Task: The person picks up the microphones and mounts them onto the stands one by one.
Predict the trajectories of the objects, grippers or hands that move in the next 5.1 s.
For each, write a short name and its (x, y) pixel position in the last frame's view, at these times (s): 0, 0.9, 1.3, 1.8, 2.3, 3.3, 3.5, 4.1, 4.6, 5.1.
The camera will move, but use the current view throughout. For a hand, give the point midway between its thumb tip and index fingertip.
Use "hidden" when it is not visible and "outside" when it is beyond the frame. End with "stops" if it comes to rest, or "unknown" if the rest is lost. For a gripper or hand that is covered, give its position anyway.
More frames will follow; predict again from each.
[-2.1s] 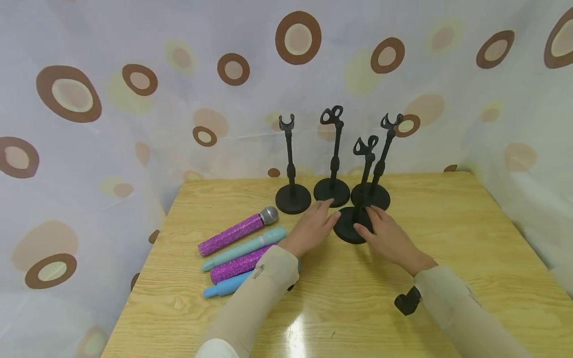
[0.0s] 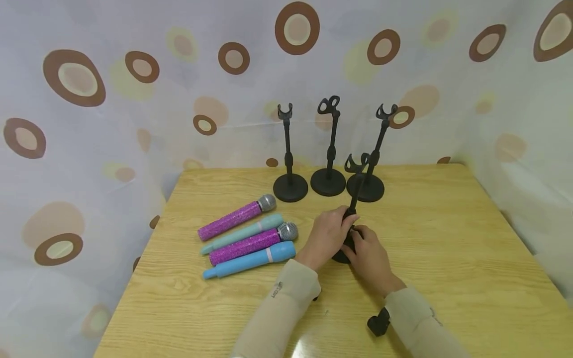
black microphone stand: (352, 211) (348, 220) stops
bright blue microphone: (251, 262) (251, 262) (251, 262) (251, 262) (250, 261) (258, 262) (264, 259) (288, 226) (310, 196) (332, 160)
left hand: (359, 216) (354, 224) (353, 221) (326, 225) (278, 248) (279, 251) (284, 249) (301, 219) (319, 189) (334, 158)

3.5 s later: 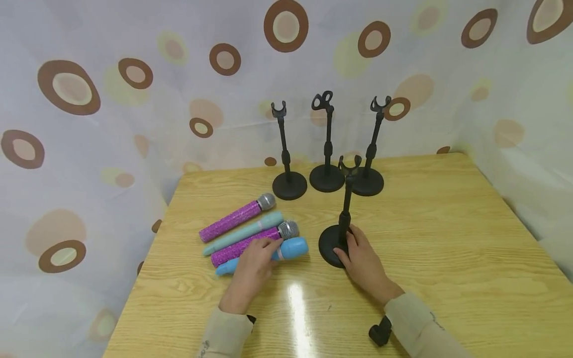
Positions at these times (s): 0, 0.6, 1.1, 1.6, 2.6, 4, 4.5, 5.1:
bright blue microphone: (264, 257) (285, 223) (304, 193) (323, 156) (352, 137) (354, 143) (353, 147) (351, 157)
left hand: (285, 246) (299, 216) (315, 185) (328, 153) (360, 142) (354, 159) (354, 161) (355, 165)

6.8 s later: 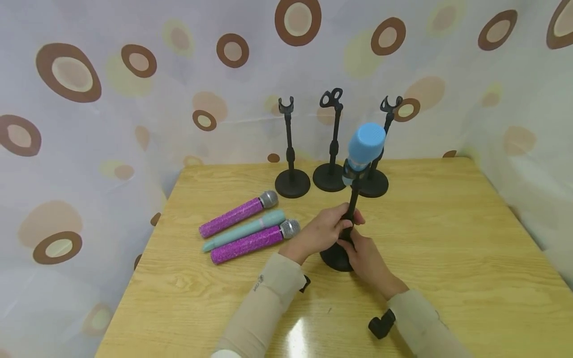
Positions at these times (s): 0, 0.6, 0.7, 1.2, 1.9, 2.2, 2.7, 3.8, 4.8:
bright blue microphone: (361, 156) (361, 156) (361, 156) (361, 156) (358, 158) (357, 160) (356, 167) (354, 181) (352, 188)

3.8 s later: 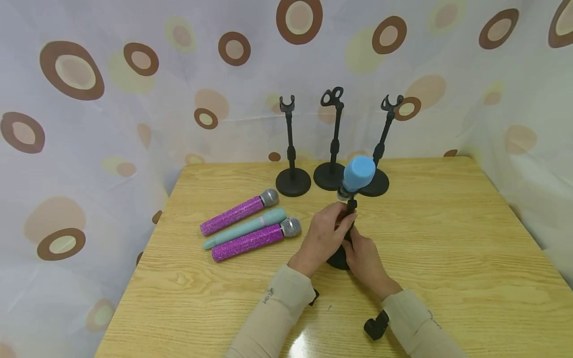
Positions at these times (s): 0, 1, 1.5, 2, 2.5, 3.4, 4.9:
left hand: (359, 213) (360, 216) (360, 213) (364, 216) (366, 218) (365, 216) (340, 242)
right hand: (347, 230) (347, 230) (349, 234) (349, 231) (350, 243) (349, 237) (348, 243)

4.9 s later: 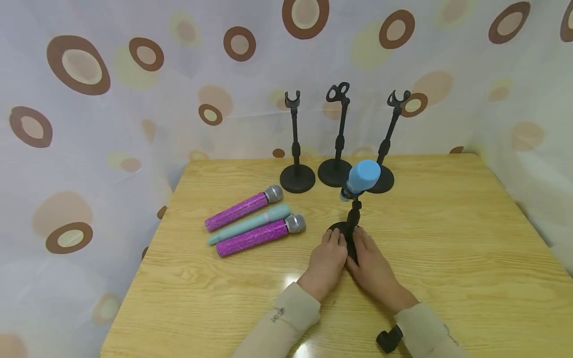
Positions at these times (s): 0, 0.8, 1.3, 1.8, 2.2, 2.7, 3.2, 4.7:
black microphone stand: (354, 218) (381, 207) (395, 201) (415, 194) (426, 190) (430, 186) stops
bright blue microphone: (359, 182) (390, 171) (406, 166) (430, 158) (443, 153) (449, 147) stops
black microphone stand: (295, 146) (295, 146) (295, 146) (295, 146) (295, 146) (295, 146) (295, 146) (308, 158)
left hand: (345, 239) (367, 236) (369, 240) (346, 210) (312, 180) (297, 179) (301, 179) (310, 194)
right hand: (353, 240) (375, 230) (387, 224) (402, 217) (412, 214) (415, 218) (343, 200) (320, 200)

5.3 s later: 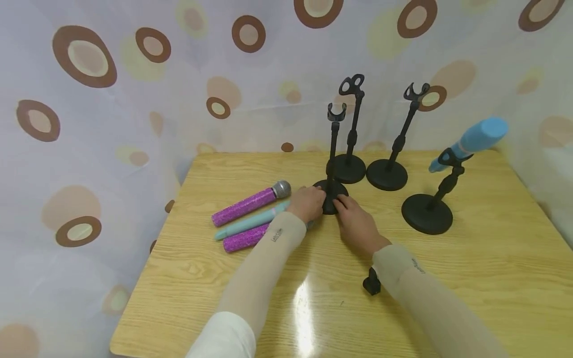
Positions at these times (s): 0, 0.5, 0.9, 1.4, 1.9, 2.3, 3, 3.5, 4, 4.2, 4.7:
black microphone stand: (331, 164) (343, 172) (349, 183) (355, 196) (358, 213) (357, 214) (357, 215) (357, 216) (354, 222) stops
glittery purple microphone: (259, 237) (259, 237) (259, 237) (259, 237) (259, 237) (259, 237) (259, 237) (274, 237) (274, 242) (275, 243) (282, 239)
left hand: (327, 201) (335, 210) (343, 217) (347, 227) (352, 249) (351, 250) (335, 233) (297, 226) (293, 227) (295, 228) (301, 225)
right hand: (341, 206) (349, 216) (355, 225) (359, 240) (363, 246) (357, 248) (356, 249) (356, 250) (354, 255) stops

